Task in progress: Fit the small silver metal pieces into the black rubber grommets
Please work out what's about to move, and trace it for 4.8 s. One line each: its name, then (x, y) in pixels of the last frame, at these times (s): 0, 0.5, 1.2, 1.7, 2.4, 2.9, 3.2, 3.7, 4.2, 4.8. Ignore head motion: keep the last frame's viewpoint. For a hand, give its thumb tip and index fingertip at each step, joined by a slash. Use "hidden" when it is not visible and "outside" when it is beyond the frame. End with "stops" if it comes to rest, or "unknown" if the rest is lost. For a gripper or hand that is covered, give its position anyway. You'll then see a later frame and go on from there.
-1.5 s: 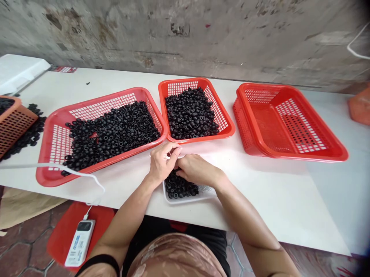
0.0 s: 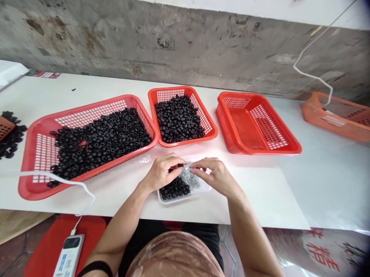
small black rubber grommet: (180, 165) hidden hidden hidden (181, 177) (180, 187) (180, 193) (168, 185) (174, 177) (180, 136)
small silver metal piece: (190, 167) (192, 165) (190, 170) (202, 168) (182, 175) (181, 186) (180, 193) (168, 185) (175, 177) hidden
black rubber ring: hidden hidden hidden hidden hidden hidden hidden hidden (180, 167) (182, 132)
left hand: (183, 168)/(187, 165) (188, 168)/(191, 168) (189, 172)/(190, 174) (190, 173)/(194, 171) (185, 177)/(179, 176) (187, 192)/(181, 195) (182, 195)/(181, 191) (167, 182)/(168, 179) (174, 172)/(177, 170) (182, 131)/(182, 132)
right hand: (191, 169)/(189, 170) (195, 167)/(190, 167) (194, 173)/(189, 170) (205, 169)/(201, 165) (186, 178)/(182, 176) (186, 204)/(180, 187) (187, 197)/(182, 180) (181, 171)/(179, 174) (181, 169)/(175, 166) (183, 133)/(176, 127)

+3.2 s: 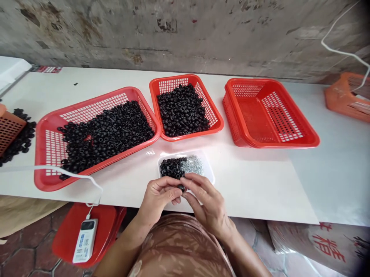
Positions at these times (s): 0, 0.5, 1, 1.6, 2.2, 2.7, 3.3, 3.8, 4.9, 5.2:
small black rubber grommet: (181, 188) (169, 179) (176, 172) (181, 130) (169, 137) (176, 138) (173, 138) stops
small silver metal piece: (182, 187) (169, 179) (176, 172) hidden hidden (176, 138) hidden hidden hidden hidden
black rubber ring: hidden hidden (181, 162) (182, 126) (169, 132) (179, 128) (173, 132) (174, 134) stops
left hand: (183, 189)/(182, 185) (168, 177)/(170, 173) (175, 167)/(178, 165) (183, 125)/(183, 125) (171, 135)/(172, 132) (175, 134)/(176, 134) (174, 134)/(174, 135) (173, 133)/(174, 134) (174, 136)/(173, 130) (172, 137)/(170, 131)
right hand: (188, 191)/(183, 176) (184, 165)/(182, 167) (182, 164)/(176, 161) (184, 127)/(176, 121) (171, 133)/(165, 131) (183, 132)/(174, 127) (177, 133)/(165, 128) (178, 134)/(168, 130) (178, 133)/(169, 131) (175, 139)/(167, 132)

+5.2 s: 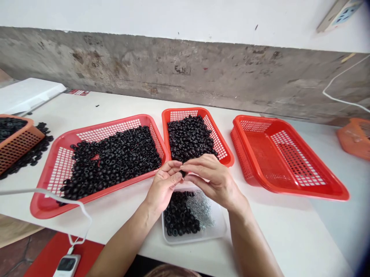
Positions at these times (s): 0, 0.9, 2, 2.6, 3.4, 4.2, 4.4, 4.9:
small black rubber grommet: (183, 174) (182, 173) (183, 175) (187, 175) (187, 177) (188, 178) (190, 178) hidden
black rubber ring: (183, 173) (182, 172) (183, 174) (187, 175) (187, 177) (188, 178) (190, 178) hidden
left hand: (183, 173)/(180, 165) (182, 170)/(184, 172) (185, 173)/(184, 176) (188, 175)/(189, 176) (184, 171)/(187, 178) (187, 176)/(191, 181) (190, 178)/(187, 180) (190, 176)/(185, 178)
right hand: (186, 176)/(178, 169) (179, 174)/(176, 164) (179, 174)/(176, 165) (183, 174)/(181, 169) (181, 177)/(180, 171) (181, 181)/(180, 167) (180, 180)/(180, 169) (182, 177)/(177, 168)

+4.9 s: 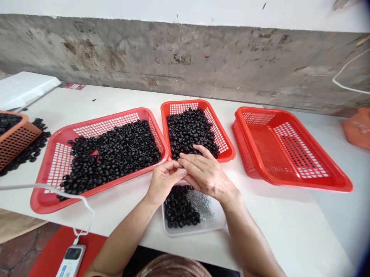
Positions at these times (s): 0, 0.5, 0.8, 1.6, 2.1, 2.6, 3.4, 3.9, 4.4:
small black rubber grommet: hidden hidden hidden (194, 194) (195, 186) (196, 181) (193, 185) (192, 173) (193, 173)
small silver metal piece: hidden hidden hidden hidden hidden hidden (199, 184) (198, 172) (194, 173)
left hand: (190, 170)/(185, 173) (180, 162)/(180, 159) (184, 164)/(185, 162) (201, 183)/(202, 183) (199, 190)/(199, 187) (200, 188)/(198, 180) (199, 187)/(201, 183) (195, 176)/(195, 168) (195, 176)/(193, 169)
right hand: (182, 171)/(177, 162) (203, 150)/(209, 134) (190, 189)/(194, 198) (195, 199)/(198, 195) (201, 187)/(197, 186) (204, 194)/(202, 197) (202, 186)/(199, 188) (200, 171)/(198, 174) (195, 174)/(196, 177)

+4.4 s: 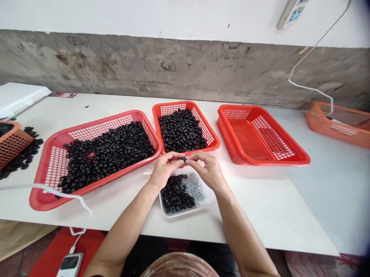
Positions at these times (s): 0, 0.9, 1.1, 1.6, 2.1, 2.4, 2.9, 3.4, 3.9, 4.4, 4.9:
small black rubber grommet: (184, 159) (183, 160) (181, 159) (184, 163) (177, 159) (177, 159) (177, 160) (178, 158) (175, 156) (174, 159) (176, 161)
black rubber ring: hidden hidden (187, 187) (190, 161) (179, 158) (178, 158) (180, 156) (179, 158) (175, 156) (175, 158) (176, 161)
left hand: (186, 161)/(184, 157) (184, 160)/(183, 158) (182, 158)/(181, 156) (186, 159)/(186, 159) (178, 159)/(179, 157) (177, 160)/(178, 157) (177, 160)/(179, 155) (180, 160)/(177, 151) (175, 157)/(173, 149) (173, 156)/(176, 158) (176, 159)/(176, 163)
right hand: (185, 159)/(187, 163) (189, 185)/(187, 190) (189, 185)/(188, 190) (191, 164)/(192, 164) (178, 161)/(176, 159) (181, 159)/(172, 156) (184, 155)/(178, 155) (182, 157)/(177, 158) (175, 157)/(169, 152) (172, 160)/(167, 152) (170, 164)/(167, 155)

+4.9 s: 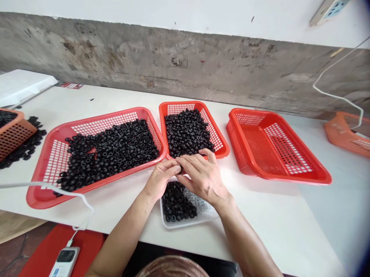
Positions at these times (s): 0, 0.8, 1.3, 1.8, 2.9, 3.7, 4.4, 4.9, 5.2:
left hand: (182, 167)/(181, 171) (183, 165)/(185, 169) (184, 167)/(186, 165) (183, 166)/(179, 158) (186, 169)/(186, 172) (184, 168)/(186, 181) (185, 168)/(186, 168) (179, 163)/(185, 176) (183, 171)/(187, 171)
right hand: (175, 172)/(172, 161) (185, 165)/(178, 163) (187, 166)/(177, 162) (184, 170)/(177, 161) (181, 170)/(181, 166) (181, 176)/(180, 166) (179, 172)/(175, 161) (179, 171)/(176, 160) (179, 178)/(174, 164)

